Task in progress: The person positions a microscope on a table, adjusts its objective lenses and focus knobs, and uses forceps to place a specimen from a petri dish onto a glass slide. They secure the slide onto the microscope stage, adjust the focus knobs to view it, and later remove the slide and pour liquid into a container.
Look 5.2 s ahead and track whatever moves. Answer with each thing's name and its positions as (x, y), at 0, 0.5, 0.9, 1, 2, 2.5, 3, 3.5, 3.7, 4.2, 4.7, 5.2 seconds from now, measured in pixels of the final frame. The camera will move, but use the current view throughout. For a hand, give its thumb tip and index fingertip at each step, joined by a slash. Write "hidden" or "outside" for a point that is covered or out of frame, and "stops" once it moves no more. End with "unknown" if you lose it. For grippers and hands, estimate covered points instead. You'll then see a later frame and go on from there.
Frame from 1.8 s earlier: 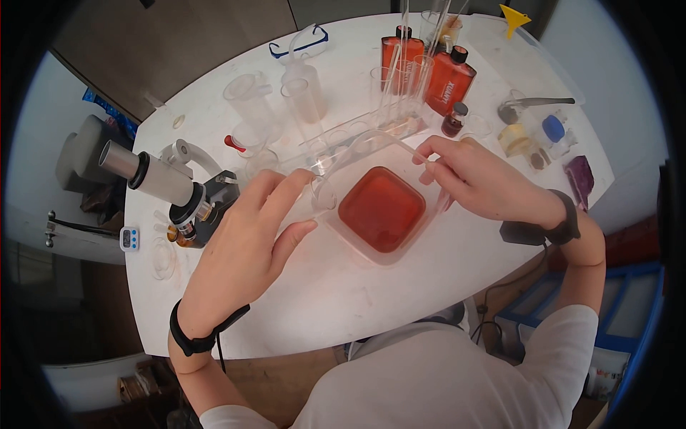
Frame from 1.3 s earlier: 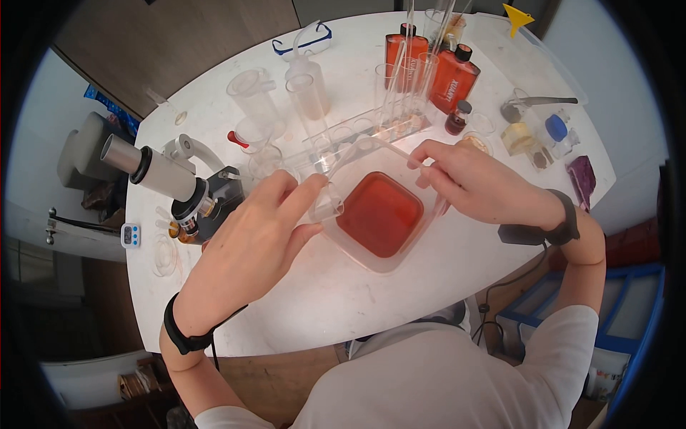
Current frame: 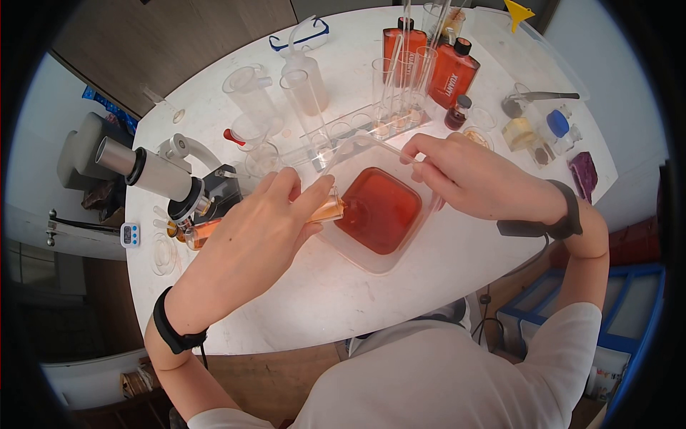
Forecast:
large glass test tube: (319, 210) (318, 212) (318, 213) (318, 213) (209, 230) (210, 227) (240, 158) (262, 140) (255, 136) (247, 142) (241, 138) (287, 94)
square plastic container of red liquid: (378, 203) (377, 203) (376, 204) (376, 204) (376, 205) (375, 205) (379, 207) (397, 211) (400, 211) (394, 208) (393, 206) (427, 190)

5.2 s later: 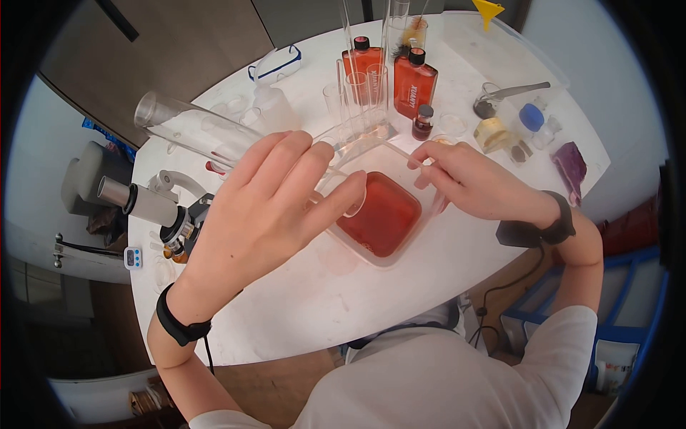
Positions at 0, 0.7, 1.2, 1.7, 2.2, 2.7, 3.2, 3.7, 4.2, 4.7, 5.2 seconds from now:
large glass test tube: (225, 142) (314, 85) (288, 93) (306, 85) (313, 94) (324, 115) (320, 117) (317, 105) stops
square plastic container of red liquid: (381, 204) (485, 120) (469, 41) (452, 68) stops
left hand: (314, 196)/(345, 178) (300, 52)/(286, 26) (271, 72)/(259, 53) (306, 71)/(281, 58) (314, 75)/(289, 64) (323, 105)/(305, 87) (314, 107)/(302, 87) (289, 82)/(261, 56) (311, 186)/(305, 177) (314, 181)/(306, 167) (393, 167)/(386, 153)
right hand: (431, 168)/(419, 171) (537, 97)/(524, 105) (502, 24)/(501, 29) (477, 49)/(479, 55) (480, 55)/(480, 61) (480, 52)/(481, 54) (484, 50)/(490, 43) (492, 47)/(497, 38) (504, 47)/(505, 42) (530, 66)/(530, 66) (562, 102)/(561, 106)

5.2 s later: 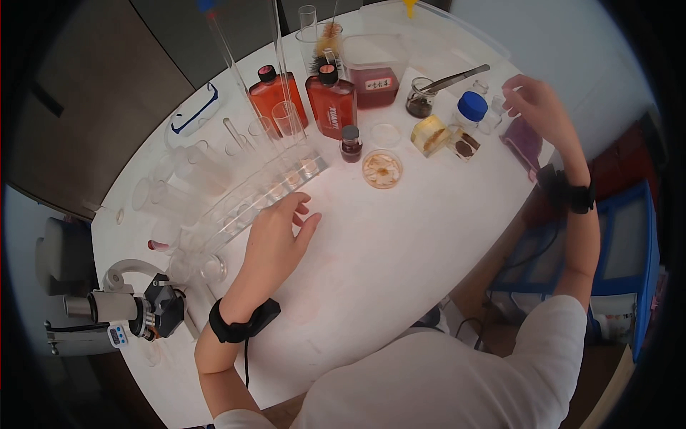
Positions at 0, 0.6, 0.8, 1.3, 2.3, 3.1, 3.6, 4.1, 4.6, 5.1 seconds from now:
small glass vial of dark red liquid: (350, 149) (352, 143) (352, 154) (288, 256) (258, 300) (268, 291) (271, 298) (273, 306) stops
gray rubber stopper: (349, 133) (350, 133) (348, 143) (289, 253) (361, 218) (392, 209) (397, 216) stops
left hand: (316, 220)/(306, 203) (359, 153)/(342, 142) (359, 163)/(341, 149) (298, 263)/(279, 255) (267, 309)/(251, 297) (277, 309)/(260, 291) (284, 318)/(258, 296) (283, 319)/(264, 296) (277, 320)/(259, 291) (278, 322)/(258, 287)
right hand: (506, 89)/(506, 93) (437, 120)/(438, 119) (399, 138)/(396, 126) (301, 266)/(287, 249) (372, 222)/(357, 212) (407, 216)/(389, 206) (416, 233)/(395, 212) (484, 225)/(486, 210) (513, 276)/(521, 260) (608, 229)/(617, 214)

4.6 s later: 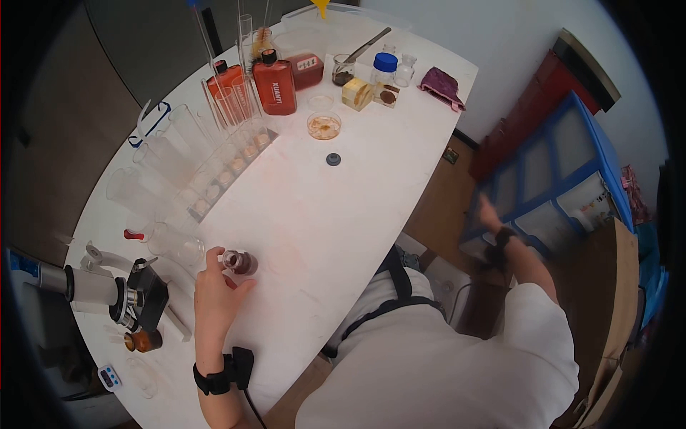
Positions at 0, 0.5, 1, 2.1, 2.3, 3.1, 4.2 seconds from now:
small glass vial of dark red liquid: (242, 263) (242, 263) (242, 263) (244, 263) (244, 262) (241, 258) (245, 234)
left hand: (247, 283)/(224, 255) (249, 285)/(221, 252) (250, 288)/(224, 252) (261, 279)/(222, 254) (256, 277)/(221, 256) (256, 270)/(230, 256) (258, 247)/(233, 236)
right hand: (473, 211)/(474, 195) (541, 127)/(545, 112) (511, 145)/(513, 126) (426, 64)/(418, 51) (417, 67)/(407, 53) (410, 59)/(411, 54) (368, 46)/(368, 44)

